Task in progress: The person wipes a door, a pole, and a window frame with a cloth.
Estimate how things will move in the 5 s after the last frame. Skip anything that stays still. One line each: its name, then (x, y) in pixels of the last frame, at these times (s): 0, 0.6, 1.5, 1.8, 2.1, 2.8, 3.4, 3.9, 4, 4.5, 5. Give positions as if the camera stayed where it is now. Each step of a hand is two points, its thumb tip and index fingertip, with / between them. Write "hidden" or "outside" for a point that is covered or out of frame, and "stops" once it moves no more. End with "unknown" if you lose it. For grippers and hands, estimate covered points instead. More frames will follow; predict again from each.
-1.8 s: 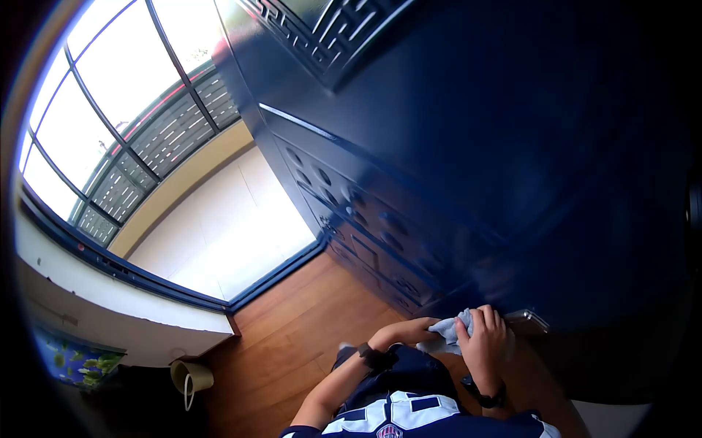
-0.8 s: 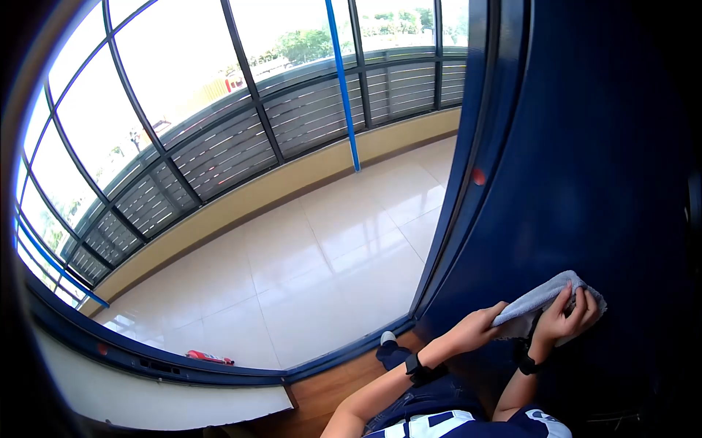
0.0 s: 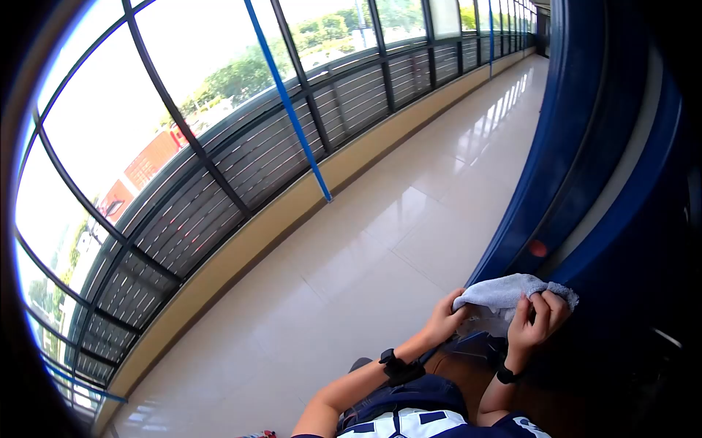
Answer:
light grey cloth: (502, 296) (574, 273) (530, 332) (541, 324) (568, 314) (579, 351) (494, 307) (534, 290) (547, 297) (528, 340) (506, 342)
left hand: (469, 309)/(474, 297) (510, 267)/(542, 239) (485, 345)/(512, 338) (485, 354)/(511, 346) (494, 357)/(521, 343) (533, 369)/(556, 357) (441, 327)/(442, 299) (487, 326)/(494, 296) (498, 335)/(508, 309) (504, 356)/(523, 353) (466, 362)/(479, 351)
right hand: (528, 294)/(534, 293) (588, 293)/(631, 282) (518, 339)/(549, 329) (517, 336)/(550, 318) (528, 327)/(565, 299) (563, 350)/(595, 354) (448, 305)/(467, 286) (489, 296)/(511, 267) (509, 304)/(530, 280) (508, 332)/(544, 344) (470, 343)/(490, 330)

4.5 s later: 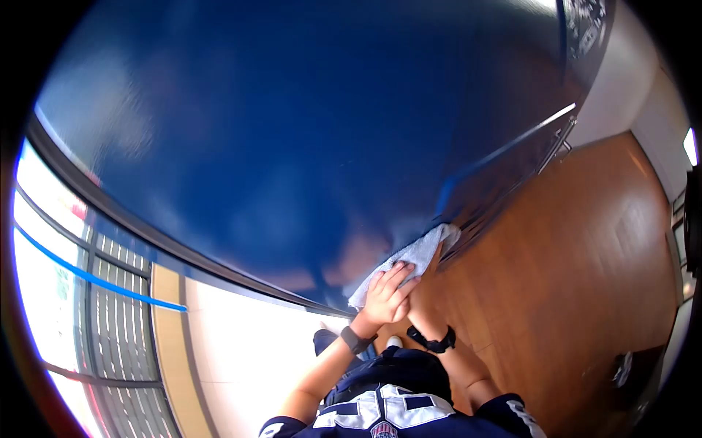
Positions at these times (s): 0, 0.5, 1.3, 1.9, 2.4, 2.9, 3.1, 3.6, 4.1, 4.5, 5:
light grey cloth: (408, 260) (390, 284) (384, 299) (375, 294) (350, 305) (297, 336) (228, 322) (159, 311) (119, 290) (69, 265) (57, 260)
left hand: (404, 295)/(415, 276) (381, 335)/(376, 321) (373, 332)/(355, 311) (394, 316)/(350, 294) (382, 317)/(362, 300) (284, 332)/(286, 321) (221, 326)/(217, 314) (153, 316)/(151, 312) (114, 294)/(114, 295) (73, 284)/(68, 281) (62, 264)/(60, 272)
right hand: (384, 273)/(427, 242) (365, 318)/(365, 292) (364, 323)/(356, 309) (382, 318)/(400, 286) (363, 316)/(380, 302) (303, 333)/(298, 322) (235, 322)/(227, 311) (164, 295)/(162, 296) (122, 272)/(121, 273) (74, 256)/(68, 252) (56, 265)/(51, 251)

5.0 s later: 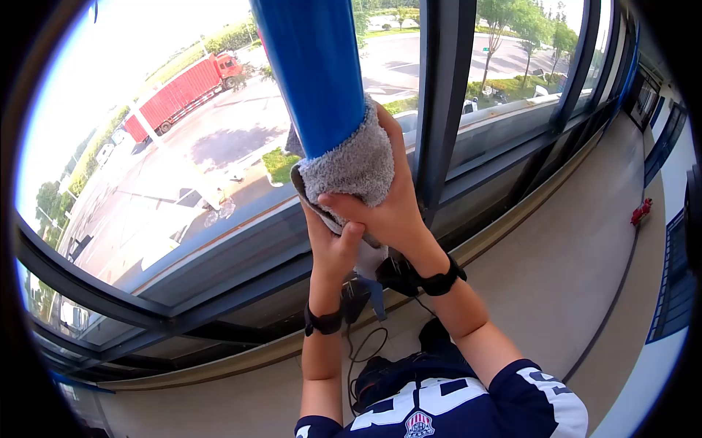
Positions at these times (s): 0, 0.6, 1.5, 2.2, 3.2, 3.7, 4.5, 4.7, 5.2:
light grey cloth: (349, 170) (364, 269) (397, 31) (346, 194) (373, 229) (340, 181) (365, 246) (369, 263) (368, 268)
left hand: (355, 226)/(304, 175) (363, 277)/(349, 257) outside (332, 195)/(325, 183) (381, 253)/(332, 218) (356, 198)/(302, 131) (343, 256)/(351, 244) (350, 266)/(358, 257) (354, 271)/(357, 267)
right hand: (317, 209)/(365, 100) (353, 276)/(373, 234) outside (315, 137)/(325, 95) (384, 269)/(398, 216) (322, 137)/(382, 59) (338, 253)/(389, 204) (345, 267)/(387, 231) (354, 275)/(386, 239)

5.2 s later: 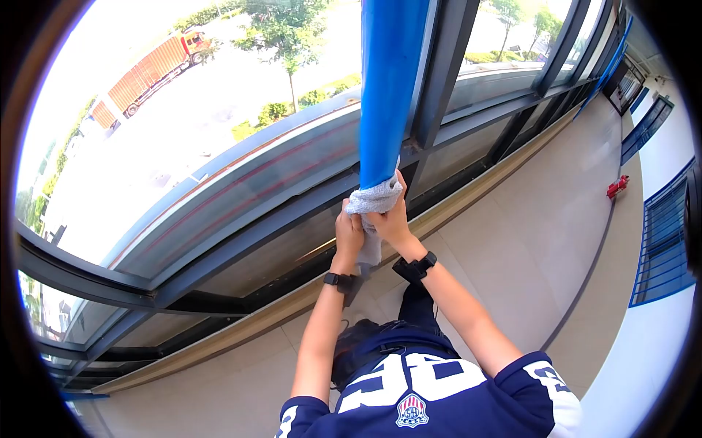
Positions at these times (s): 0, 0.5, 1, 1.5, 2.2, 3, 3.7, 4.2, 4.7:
light grey cloth: (373, 201) (366, 195) (372, 141) (366, 208) (372, 216) (372, 196) (385, 5) (390, 73) (386, 119)
left hand: (358, 207)/(357, 206) (351, 190)/(356, 192) (342, 115)/(352, 122) (351, 196)/(356, 205) (350, 190)/(354, 197) (351, 173)/(358, 180) (319, 21)/(332, 7) (326, 88)/(349, 72) (345, 125)/(353, 125)
right hand: (360, 208)/(394, 168) (362, 170)/(419, 121) (401, 47)/(427, 10) (400, 174)/(393, 157) (413, 116)/(401, 104) (366, 205)/(398, 157) (364, 6)/outside (373, 86)/(404, 14) (370, 134)/(371, 99)

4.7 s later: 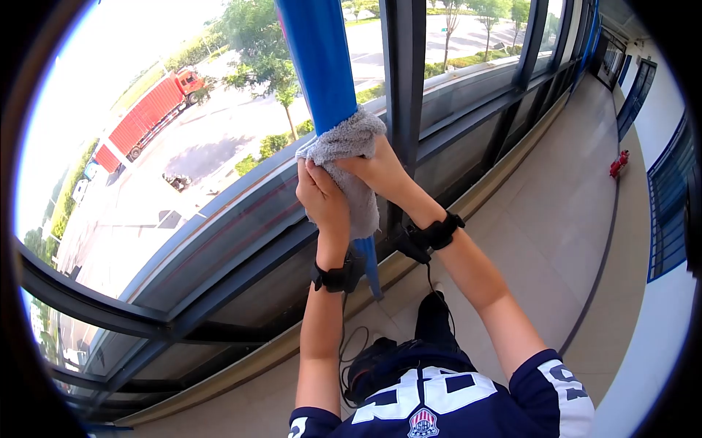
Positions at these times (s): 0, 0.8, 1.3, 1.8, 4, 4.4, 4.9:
light grey cloth: (344, 148) (349, 170) (316, 80) (310, 54) hidden (320, 107) (350, 183)
left hand: (310, 160)/(320, 157) (311, 166)/(321, 167) (241, 8)/(265, 20) outside unknown
right hand: (330, 164)/(329, 133) (333, 179)/(343, 146) outside outside unknown

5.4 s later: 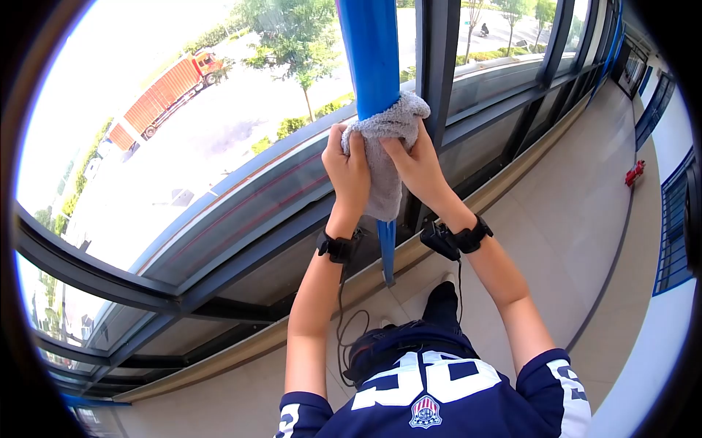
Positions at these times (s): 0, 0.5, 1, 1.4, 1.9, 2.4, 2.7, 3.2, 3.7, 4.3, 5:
light grey cloth: (383, 137) (378, 58) (374, 66) (380, 49) (389, 127) (391, 181) (392, 199) (393, 215) (394, 165) (359, 58) (392, 141)
left hand: (354, 125)/(357, 136) (344, 4)/(336, 20) (329, 13)/(342, 20) (340, 52)/(347, 61) (361, 130)/(360, 135) (370, 182)/(370, 181) (375, 194)/(375, 196) (379, 210)/(378, 217) (364, 161)/(371, 167) outside (364, 147)/(366, 150)
right hand: (380, 134)/(388, 108) outside (349, 1)/outside (349, 57)/(383, 20) (368, 139)/(392, 104) (372, 191)/(384, 166) (373, 206)/(384, 178) (376, 225)/(384, 201) (370, 177)/(394, 141) outside (375, 152)/(381, 121)

